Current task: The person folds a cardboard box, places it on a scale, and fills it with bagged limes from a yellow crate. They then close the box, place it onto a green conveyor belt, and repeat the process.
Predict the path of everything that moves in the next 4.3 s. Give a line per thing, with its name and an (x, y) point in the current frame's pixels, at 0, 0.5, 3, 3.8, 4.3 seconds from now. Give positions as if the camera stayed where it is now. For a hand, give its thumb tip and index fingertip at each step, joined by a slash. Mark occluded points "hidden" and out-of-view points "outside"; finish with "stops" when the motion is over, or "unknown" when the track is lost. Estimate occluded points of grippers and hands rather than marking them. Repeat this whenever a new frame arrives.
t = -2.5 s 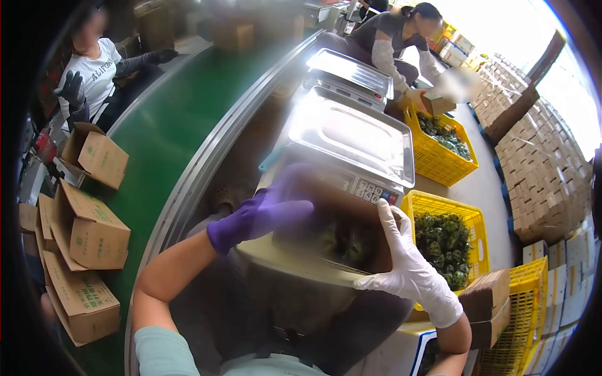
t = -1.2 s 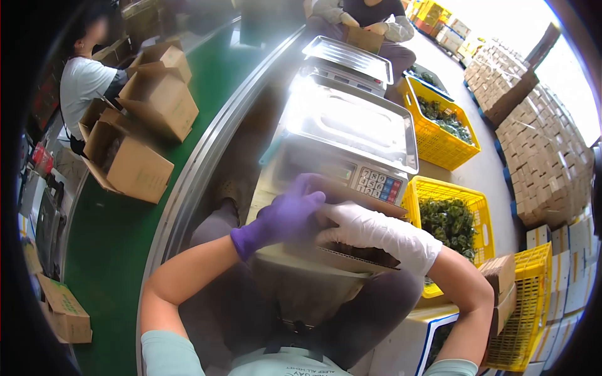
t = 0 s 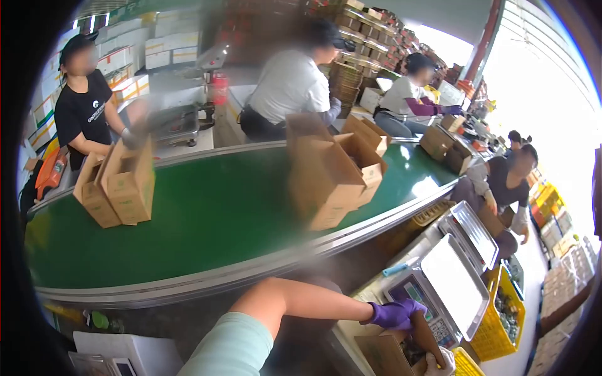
open brown cardboard box: (403, 350) (398, 356) (270, 201) stops
left hand: (414, 324)/(422, 319) (400, 340)/(424, 327) unknown
right hand: (430, 354)/(436, 348) outside/(425, 355) unknown

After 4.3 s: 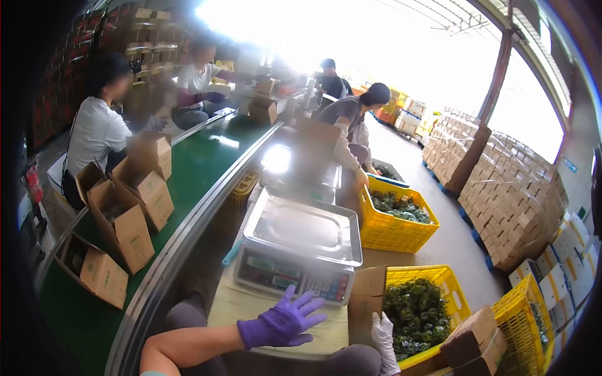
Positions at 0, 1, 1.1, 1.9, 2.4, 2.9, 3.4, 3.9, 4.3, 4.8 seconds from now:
brown cardboard box with green print: (367, 303) (336, 283) (341, 297) (318, 318) (312, 321) (312, 316) (349, 321) (398, 305) (388, 309) (390, 308)
left hand: (312, 336)/(323, 315) (299, 322)/(302, 307) (296, 334)/(294, 322) (280, 296)/(284, 272) (321, 307)/(335, 262) (311, 322)/(320, 277) (323, 335)/(347, 282) (369, 294)/(379, 300) (362, 301)/(370, 306) (361, 302)/(371, 307)
right hand: (374, 317)/(375, 316) (383, 305)/(402, 289) (400, 308)/(408, 289) (374, 336)/(382, 304) (323, 329)/(342, 324) (335, 309)/(345, 296) (388, 306)/(390, 275) (391, 338)/(408, 323) (388, 343)/(400, 330) (398, 333)/(400, 327)

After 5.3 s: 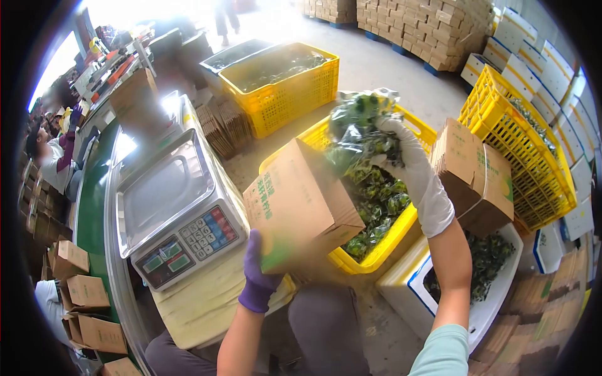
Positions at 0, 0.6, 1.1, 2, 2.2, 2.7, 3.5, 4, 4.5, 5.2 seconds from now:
brown cardboard box with green print: (299, 207) (285, 209) (289, 204) (282, 208) (285, 211) (215, 258) (100, 217) (120, 240) stops
bunch of bagged limes: (362, 130) (289, 204) (302, 205) hidden hidden hidden hidden hidden hidden hidden
left hand: (247, 233)/(272, 223) (233, 242)/(257, 231) (235, 239)/(262, 227) (241, 240)/(269, 228) (249, 243)/(271, 228) (189, 290)/(214, 264) (128, 238)/(133, 229) (205, 316)/(222, 298) (227, 354)/(242, 340) (230, 361)/(245, 338)
right hand: (377, 127)/(370, 125) (327, 161)/(338, 145) (337, 215)/(338, 184) (345, 197)/(350, 192) (371, 144)/(373, 149) (209, 256)/(203, 221) (126, 231)/(121, 219) (267, 170)/(270, 143) (331, 234)/(337, 219) (315, 216)/(315, 194)

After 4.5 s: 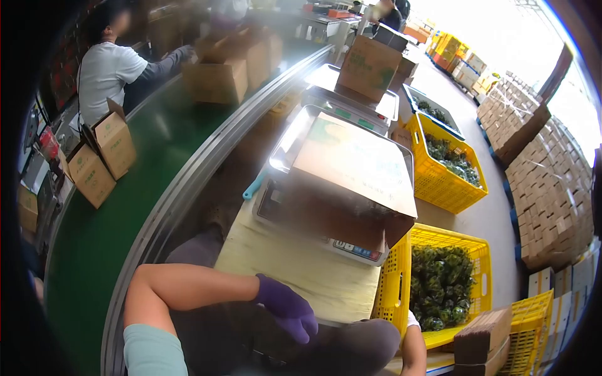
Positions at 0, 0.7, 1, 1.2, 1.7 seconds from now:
single bagged lime: hidden (437, 291) (349, 247) hidden hidden
left hand: (306, 343)/(312, 334) (305, 350)/(318, 335) (303, 355)/(316, 341) (293, 355)/(305, 346) (293, 358)/(304, 348)
right hand: (391, 305)/(399, 298) (425, 296)/(439, 284) (350, 283)/(346, 267) (336, 256)/(333, 236) (416, 257)/(421, 243)

